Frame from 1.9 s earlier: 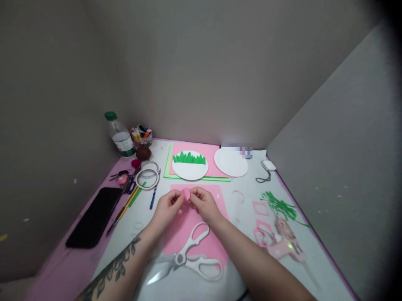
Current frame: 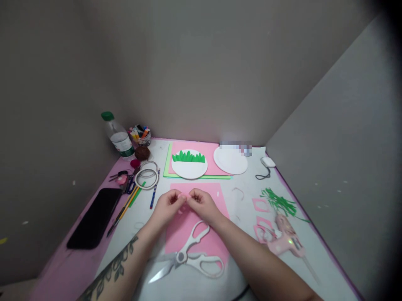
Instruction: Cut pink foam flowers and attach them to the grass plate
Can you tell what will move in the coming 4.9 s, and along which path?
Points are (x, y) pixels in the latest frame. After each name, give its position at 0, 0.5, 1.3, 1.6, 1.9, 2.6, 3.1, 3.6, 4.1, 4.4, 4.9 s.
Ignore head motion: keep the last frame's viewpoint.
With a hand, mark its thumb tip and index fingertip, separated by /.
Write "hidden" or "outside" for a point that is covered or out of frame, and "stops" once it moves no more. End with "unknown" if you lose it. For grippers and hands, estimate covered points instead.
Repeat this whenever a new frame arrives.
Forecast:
small pink foam flower: (186, 196) (186, 198) (173, 198) (170, 193) (155, 176) (178, 158) (191, 164) (195, 166) stops
white scissors: (182, 257) (182, 257) (180, 258) (182, 258) (186, 255) (196, 190) (200, 189) stops
left hand: (187, 196)/(183, 202) (185, 195)/(182, 201) (173, 193)/(171, 201) (171, 189)/(168, 197) (156, 177)/(156, 178) (182, 157)/(178, 168) (194, 161)/(192, 172) (197, 163)/(193, 175) stops
right hand: (186, 198)/(192, 202) (189, 196)/(191, 199) (201, 250)/(197, 238) (209, 268)/(198, 248) (214, 264)/(207, 253) (186, 224)/(191, 209) (191, 223)/(193, 209) (205, 227)/(192, 210) stops

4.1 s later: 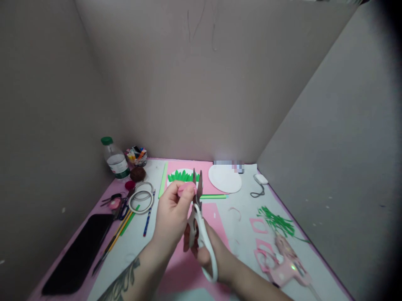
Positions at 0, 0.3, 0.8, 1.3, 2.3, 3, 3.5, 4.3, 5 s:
left hand: (191, 186)/(190, 196) (192, 186)/(190, 197) (191, 186)/(191, 199) (191, 186)/(192, 198) (191, 185)/(191, 197) (191, 187)/(190, 199) (194, 189)/(191, 201) (189, 190)/(183, 201) (191, 194)/(182, 205)
right hand: (202, 257)/(189, 236) (203, 255)/(188, 236) (203, 254)/(188, 236) (204, 254)/(187, 237) (207, 252)/(194, 235) (208, 250)/(195, 235) (210, 253)/(195, 236) (198, 249)/(201, 232) (200, 250)/(202, 233)

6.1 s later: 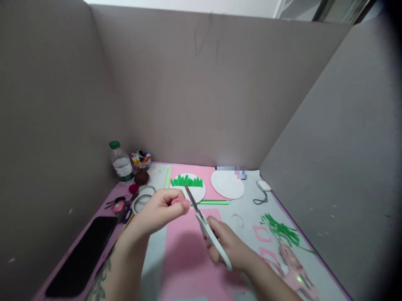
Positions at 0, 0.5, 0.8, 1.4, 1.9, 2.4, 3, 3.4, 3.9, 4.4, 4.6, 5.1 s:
small pink foam flower: (182, 202) (184, 195) (186, 194) (193, 206) (207, 214) (213, 210) (212, 209) (214, 213) (214, 214) (215, 212) (216, 212) (214, 208)
white scissors: (200, 217) (171, 260) (170, 271) stops
left hand: (188, 205)/(175, 214) (184, 192)/(188, 197) (185, 189)/(184, 194) (188, 195)/(191, 193) (200, 208)/(197, 202) (204, 200)/(206, 196) (212, 209)/(212, 212) (214, 211)/(215, 215) (213, 213)/(210, 211) (212, 209)/(211, 205) (214, 210)/(211, 218) (213, 207)/(212, 213)
right hand: (211, 255)/(211, 239) (195, 274)/(192, 259) (193, 290)/(190, 265) (198, 240)/(193, 234) (217, 221)/(211, 220) (218, 214)/(215, 213) (215, 215)/(214, 217) (214, 212)/(222, 209) (216, 214)/(226, 210) (218, 211)/(228, 208) (219, 212)/(227, 207) (218, 210)/(220, 214)

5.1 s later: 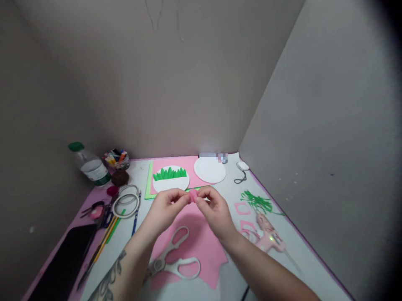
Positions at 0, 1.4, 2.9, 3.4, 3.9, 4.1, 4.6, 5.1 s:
small pink foam flower: hidden hidden (132, 187) (135, 181) (138, 180) (139, 180) (131, 188) (131, 188)
white plate with green grass: (171, 179) (171, 179) (171, 179) (171, 179) (171, 179) (171, 179) (169, 183) (175, 191)
left hand: (191, 196)/(191, 202) (193, 196)/(190, 203) (116, 176)/(122, 178) (98, 180)/(104, 185) (106, 178)/(111, 183) (104, 179)/(110, 183) (103, 178)/(110, 183) (115, 177)/(120, 182)
right hand: (196, 197)/(199, 201) (204, 189)/(200, 199) (170, 178)/(174, 182) (160, 175)/(164, 173) (161, 175)/(165, 175) (161, 173)/(165, 172) (174, 205)/(168, 180) (185, 213)/(174, 186)

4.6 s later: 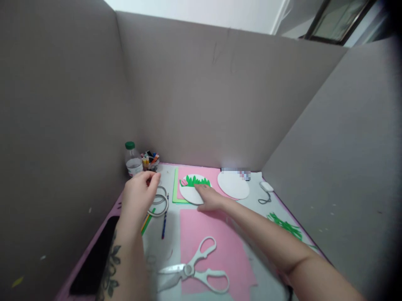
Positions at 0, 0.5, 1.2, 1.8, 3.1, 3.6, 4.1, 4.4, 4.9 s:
small pink foam flower: (183, 182) (183, 182) (194, 198) (191, 183) (188, 185) (200, 200) (211, 214) stops
white plate with green grass: (196, 189) (203, 198) (207, 203) stops
white tape roll: (158, 206) (158, 206) (158, 206) (158, 206) (158, 206) (158, 206) (158, 206) (159, 203) (188, 208)
left hand: (159, 174)/(159, 180) (169, 175)/(168, 180) (192, 198)/(195, 202) (186, 183)/(185, 183) (183, 186)/(186, 186) (211, 218)/(210, 220) (160, 201)/(159, 203) (164, 212)/(164, 214) (188, 219)/(186, 221)
right hand: (200, 211)/(194, 186) (212, 222)/(201, 193) (280, 238)/(271, 225) (296, 244)/(306, 255) (285, 251)/(304, 245) (224, 235)/(221, 223) (224, 240)/(221, 235) (224, 241)/(222, 239) (228, 233)/(223, 229)

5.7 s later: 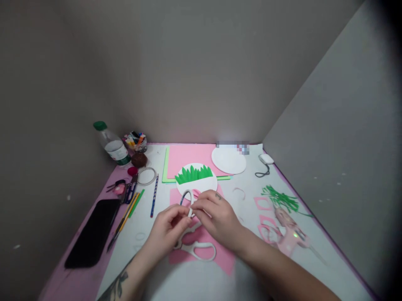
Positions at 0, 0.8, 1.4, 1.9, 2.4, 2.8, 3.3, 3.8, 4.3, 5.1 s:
small pink foam flower: (196, 193) (196, 193) (196, 193) (196, 193) (196, 193) (196, 193) (195, 193) (185, 205) (184, 207) (187, 205)
white tape roll: (187, 202) (191, 207) (183, 202) (186, 204) (187, 210) (158, 196) (151, 199) stops
left hand: (190, 218)/(190, 219) (190, 214)/(192, 222) (184, 211)/(187, 212) (186, 212)/(188, 217) (183, 213)/(183, 220) (158, 201)/(160, 204) (173, 203)/(173, 204) (186, 206)/(184, 211) (178, 208)/(184, 207) (183, 210)/(187, 207)
right hand: (198, 208)/(190, 210) (196, 204)/(191, 210) (200, 204)/(197, 209) (196, 208)/(192, 210) (195, 209)/(190, 214) (206, 204)/(202, 206) (201, 193)/(197, 187) (192, 210)/(188, 215) (188, 208)/(192, 209) (188, 206)/(194, 206)

